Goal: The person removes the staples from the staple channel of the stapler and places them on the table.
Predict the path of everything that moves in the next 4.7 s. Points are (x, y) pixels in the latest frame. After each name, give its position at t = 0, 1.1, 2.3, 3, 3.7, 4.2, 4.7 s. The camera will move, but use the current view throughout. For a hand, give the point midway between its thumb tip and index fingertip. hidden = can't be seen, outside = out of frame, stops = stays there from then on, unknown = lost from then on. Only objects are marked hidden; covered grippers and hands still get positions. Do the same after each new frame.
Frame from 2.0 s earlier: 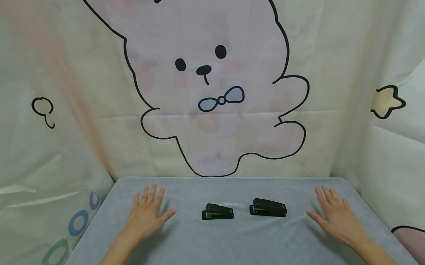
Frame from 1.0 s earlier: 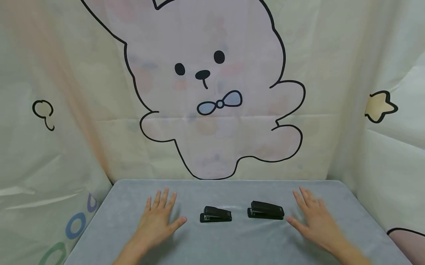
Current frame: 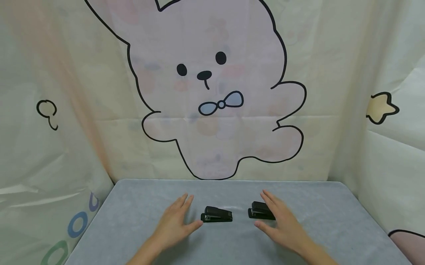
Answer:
small black stapler: (218, 215) (218, 215) (218, 214) (221, 216) (227, 228) (233, 238) (235, 240)
left hand: (200, 209) (208, 212) (212, 215) (214, 218) (220, 231) (224, 240) (226, 243)
right hand: (261, 208) (233, 215) (232, 218) (234, 221) (242, 234) (248, 243) (250, 246)

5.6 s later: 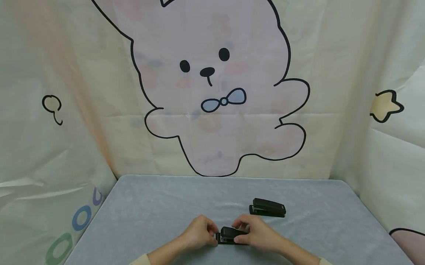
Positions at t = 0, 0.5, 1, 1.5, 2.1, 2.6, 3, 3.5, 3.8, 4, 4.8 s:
small black stapler: (233, 236) (232, 235) (233, 235) (237, 237) (240, 238) (242, 238) (245, 238) stops
right hand: (236, 236) (229, 237) (232, 235) (240, 231) (254, 230) (264, 231) (272, 236) (277, 240) (279, 242) (280, 243) (272, 226)

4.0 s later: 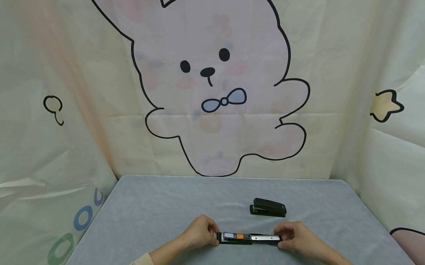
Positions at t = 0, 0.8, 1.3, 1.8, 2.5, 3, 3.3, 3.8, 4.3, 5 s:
small black stapler: (246, 239) (247, 239) (246, 238) (237, 239) (232, 240) (231, 240) (230, 240) (228, 241) (227, 240) (244, 238)
silver strip of staples: (228, 236) (228, 236) (228, 236) (228, 236) (228, 236) (228, 236) (228, 235) (227, 235) (227, 235) (244, 229)
right hand: (280, 242) (272, 225) (257, 232) (243, 241) (238, 242) (235, 240) (234, 239) (231, 237) (231, 238) (250, 231)

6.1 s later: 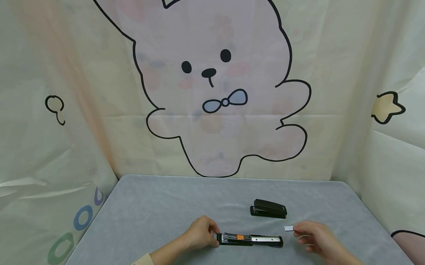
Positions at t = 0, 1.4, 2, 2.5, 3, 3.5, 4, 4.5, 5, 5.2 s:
small black stapler: (246, 240) (247, 240) (247, 239) (247, 240) (247, 239) (248, 239) (248, 240) (245, 238) (238, 231) (232, 228)
silver strip of staples: (289, 228) (309, 240) stops
left hand: (221, 244) (222, 244) (222, 244) (222, 244) (222, 244) (223, 245) (224, 245) (220, 245) (214, 238) (210, 234)
right hand: (297, 228) (317, 243) (317, 241) (296, 235) (281, 242) (274, 245) (274, 247) (271, 244) (263, 237) (257, 234)

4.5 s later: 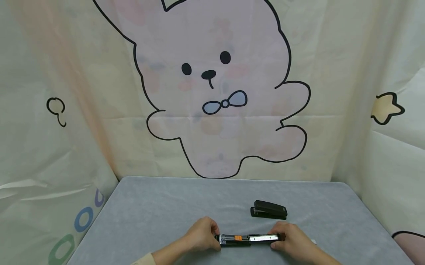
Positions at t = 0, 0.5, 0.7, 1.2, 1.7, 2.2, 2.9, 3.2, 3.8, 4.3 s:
small black stapler: (246, 239) (239, 232) (232, 229) (214, 222) (196, 219) (187, 220) (184, 222) stops
left hand: (221, 247) (214, 239) (210, 236) (193, 228) (178, 224) (169, 225) (166, 225) (165, 225) (170, 211) (199, 204)
right hand: (272, 246) (264, 238) (257, 235) (238, 229) (220, 226) (210, 227) (207, 229) (209, 228) (223, 220) (245, 216)

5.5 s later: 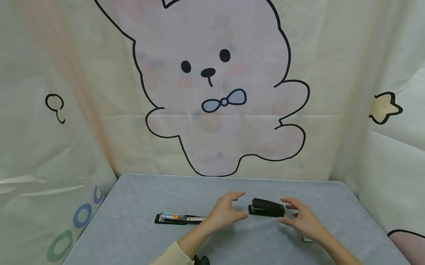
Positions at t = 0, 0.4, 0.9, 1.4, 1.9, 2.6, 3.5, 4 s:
large black stapler: (267, 208) (267, 208) (267, 207) (267, 208) (263, 216) (257, 227) (246, 235) (245, 236)
left hand: (251, 204) (256, 205) (260, 207) (261, 206) (255, 215) (248, 228) (236, 236) (228, 239)
right hand: (283, 210) (283, 213) (283, 211) (284, 213) (280, 223) (273, 233) (263, 241) (249, 236)

